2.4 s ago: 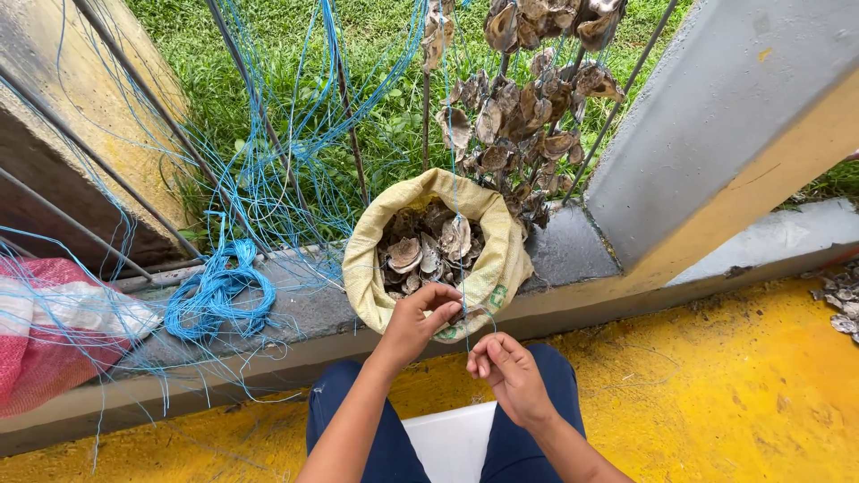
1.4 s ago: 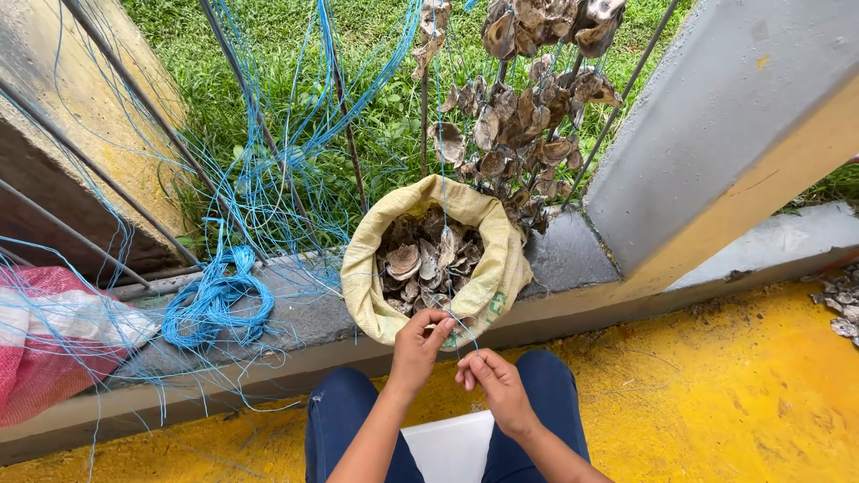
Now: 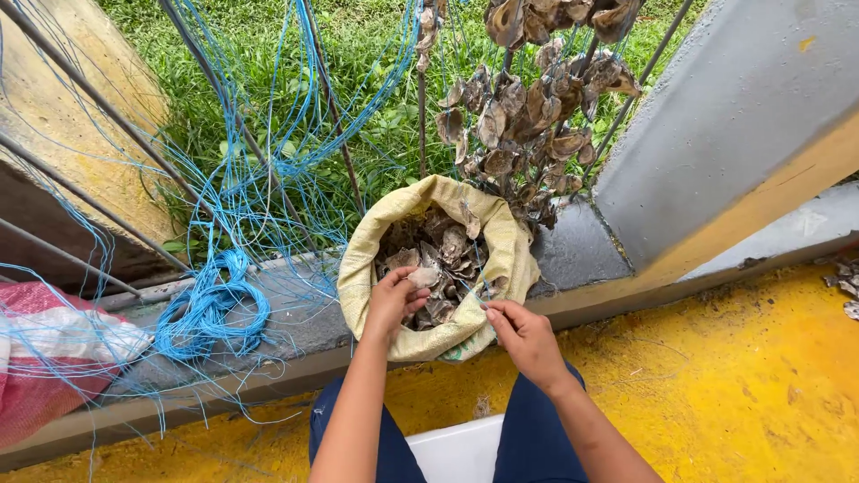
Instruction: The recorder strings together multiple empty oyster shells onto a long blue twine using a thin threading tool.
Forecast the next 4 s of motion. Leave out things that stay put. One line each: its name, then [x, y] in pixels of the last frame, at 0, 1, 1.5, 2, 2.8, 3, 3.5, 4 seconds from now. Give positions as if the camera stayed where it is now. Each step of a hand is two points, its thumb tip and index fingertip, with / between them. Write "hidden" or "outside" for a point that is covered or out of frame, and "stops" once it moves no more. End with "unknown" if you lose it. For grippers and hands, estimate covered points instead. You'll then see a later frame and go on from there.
blue twine strung with oyster shells: [470, 220] [471, 218] [471, 228] [456, 253] [445, 241] [453, 250] [447, 251] [448, 256]
small grey oyster shell: [424, 276] [440, 317] [463, 374] [480, 414] [467, 404] [469, 411] [472, 423] hidden
left hand: [411, 281]/[417, 270] [426, 328]/[430, 321] [463, 394]/[453, 347] [469, 411]/[462, 403] [485, 464]/[482, 455] [475, 453]/[472, 445] [457, 422]/[461, 420] [466, 396]/[465, 389]
right hand: [490, 314]/[484, 308] [469, 322]/[466, 318] [466, 358]/[473, 355] [479, 394]/[478, 385] [469, 388]/[469, 384] [471, 395]/[470, 390] [467, 404]/[463, 392] [474, 407]/[480, 401]

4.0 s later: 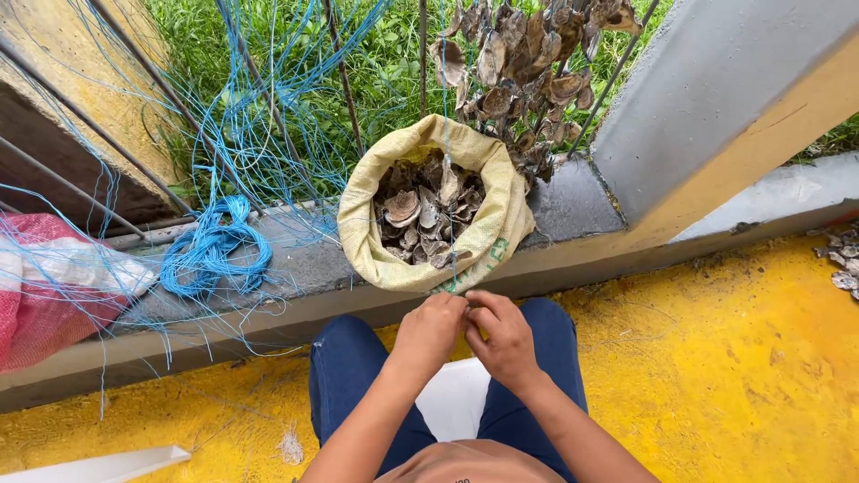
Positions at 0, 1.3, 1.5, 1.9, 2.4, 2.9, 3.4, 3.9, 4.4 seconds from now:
small grey oyster shell: hidden [450, 322] [448, 329] [451, 328] [446, 327] [440, 326] [446, 311] [453, 295] [445, 291]
left hand: [460, 315]/[459, 310] [436, 325]/[450, 311] [439, 326]/[451, 314] [443, 325]/[446, 318] [433, 342]/[446, 328] [440, 307]/[442, 304] [461, 295]/[460, 284] [455, 284]/[452, 275] [447, 276]/[447, 274]
right hand: [467, 322]/[472, 315] [468, 357]/[466, 351] [460, 367]/[457, 360] [455, 369]/[453, 364] [456, 356]/[457, 350] [454, 304]/[450, 301] [462, 303]/[469, 301] [466, 284]/[467, 276] [453, 289]/[454, 285]

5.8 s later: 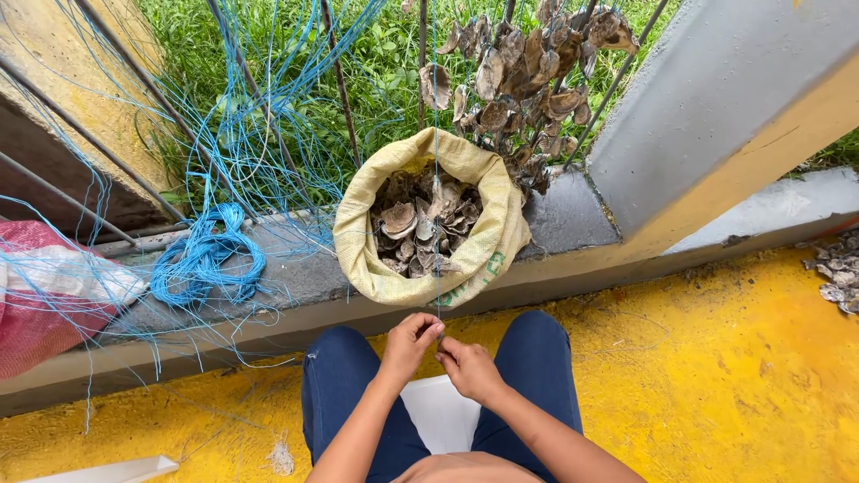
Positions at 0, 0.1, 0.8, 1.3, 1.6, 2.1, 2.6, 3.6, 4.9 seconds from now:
blue twine strung with oyster shells: [439, 199] [438, 195] [503, 171] [520, 133] [514, 131] hidden hidden hidden hidden
small grey oyster shell: hidden hidden [536, 286] [542, 240] [536, 192] hidden hidden hidden hidden
long strand of blue twine: hidden hidden hidden hidden hidden hidden outside outside [530, 172]
bundle of long blue twine strands: [342, 48] [342, 48] [342, 48] [342, 48] [342, 48] [342, 48] [366, 43] outside [358, 55]
left hand: [440, 327]/[437, 325] [440, 327]/[436, 326] [379, 306]/[378, 302] [319, 347]/[312, 339] [229, 342]/[207, 321] [333, 154]/[338, 147] [402, 186]/[399, 187] outside [433, 275]/[445, 293]
right hand: [438, 355]/[444, 355] [439, 356]/[443, 357] [548, 305]/[551, 304] [557, 235]/[557, 231] [535, 202]/[540, 188] [424, 119]/[420, 108] outside/[405, 9] outside/[505, 9] [509, 213]/[503, 216]

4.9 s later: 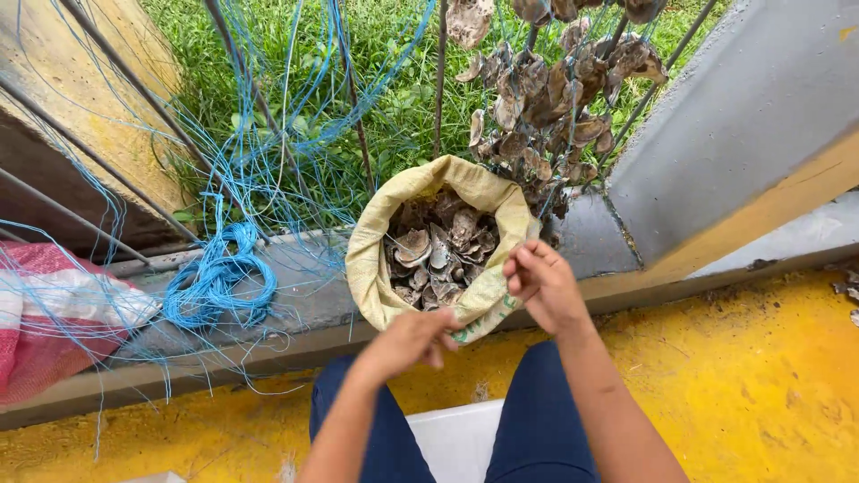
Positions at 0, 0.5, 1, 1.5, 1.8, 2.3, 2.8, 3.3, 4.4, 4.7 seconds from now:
long strand of blue twine: [548, 208] [538, 211] [566, 239] [567, 233] [570, 235] [585, 239] [598, 241] [612, 244] [572, 237] [567, 256]
pale oyster shell: hidden hidden hidden hidden hidden hidden [432, 245] [427, 242] [456, 248] [483, 233]
left hand: [446, 313]/[458, 330] [440, 271]/[451, 274] [444, 255]/[448, 242] [444, 253]/[449, 250] [439, 262]/[442, 259] [448, 269]/[451, 251] [419, 252]/[429, 255] [421, 247]/[423, 239] [448, 256]/[446, 250] [326, 254]/[327, 252]
right hand: [525, 250]/[519, 252] [535, 241]/[552, 212] [492, 218]/[475, 213] [495, 235]/[489, 234] [495, 239]/[489, 241] [497, 246]/[492, 245] [482, 262]/[483, 259] [468, 268]/[469, 263] [462, 262]/[463, 254] [482, 245]/[488, 231]

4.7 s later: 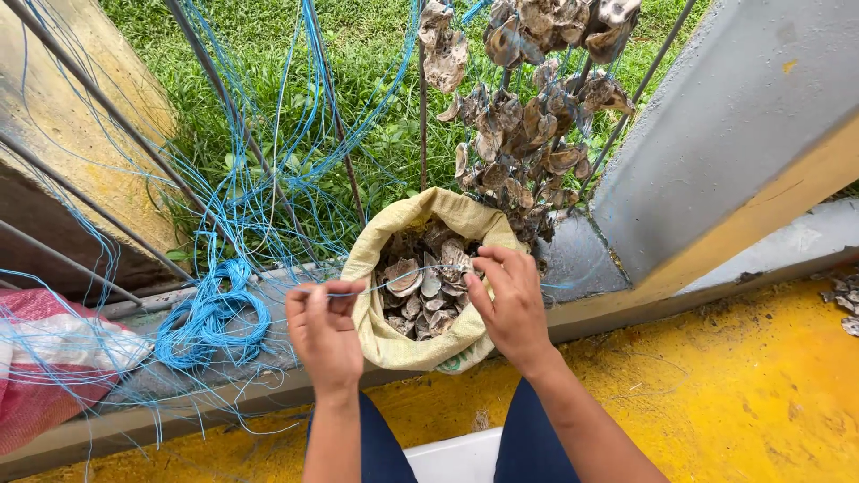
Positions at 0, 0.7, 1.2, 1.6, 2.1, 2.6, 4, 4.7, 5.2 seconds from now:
long strand of blue twine: [553, 286] [289, 259] [286, 223] [409, 210] [374, 26] [405, 84] outside outside [537, 74]
pale oyster shell: [470, 266] [466, 126] [433, 27] [438, 11] [453, 0] [460, 0] outside outside [444, 2]
left hand: [317, 291]/[317, 290] [78, 435]/[82, 433] [117, 450]/[126, 451] [115, 307]/[50, 294] [452, 28]/[437, 10] outside outside outside outside
right hand: [469, 278]/[476, 263] [482, 127]/[477, 117] [443, 15]/[447, 14] outside/[444, 6] outside outside outside outside [591, 32]/[562, 59]

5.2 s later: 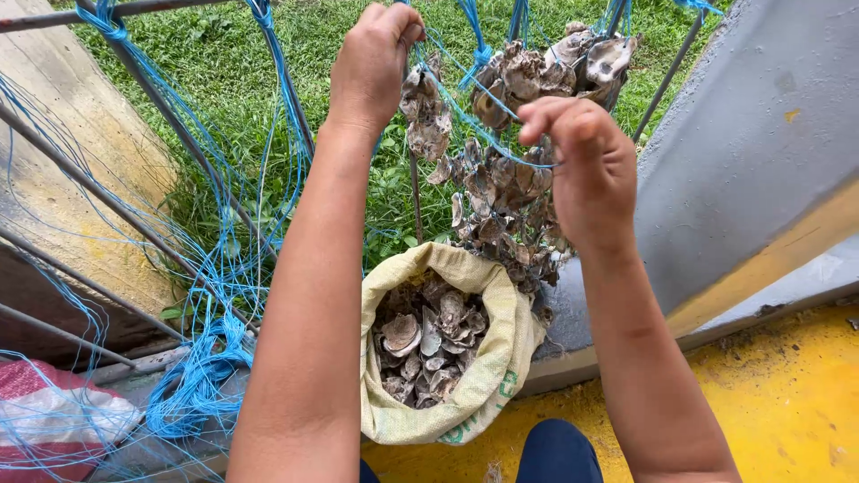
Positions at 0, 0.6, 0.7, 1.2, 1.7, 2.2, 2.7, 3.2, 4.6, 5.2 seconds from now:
long strand of blue twine: [517, 158] [540, 195] [533, 189] [557, 219] [546, 241] [536, 303] [510, 321] [514, 338] [483, 350] [471, 321]
pale oyster shell: [419, 81] [424, 78] [427, 81] [422, 80] [415, 87] [426, 80] [437, 82] [432, 91] [421, 80] [421, 80]
left hand: [417, 24]/[415, 29] [411, 38]/[415, 36] [402, 47]/[417, 35] [403, 40]/[415, 32] [402, 52]/[412, 46] [439, 109]/[411, 93] [425, 92]/[422, 74] [425, 105]/[421, 84] [406, 278]/[411, 260] [336, 358]/[350, 349]
right hand: [567, 135]/[539, 154] [553, 245]/[522, 249] [559, 230]/[523, 227] [616, 259]/[582, 264] [694, 315]/[669, 338] [651, 345]/[631, 363] [590, 384]/[573, 395] [584, 413]/[566, 422] [493, 408]/[488, 411] [483, 393]/[477, 380]

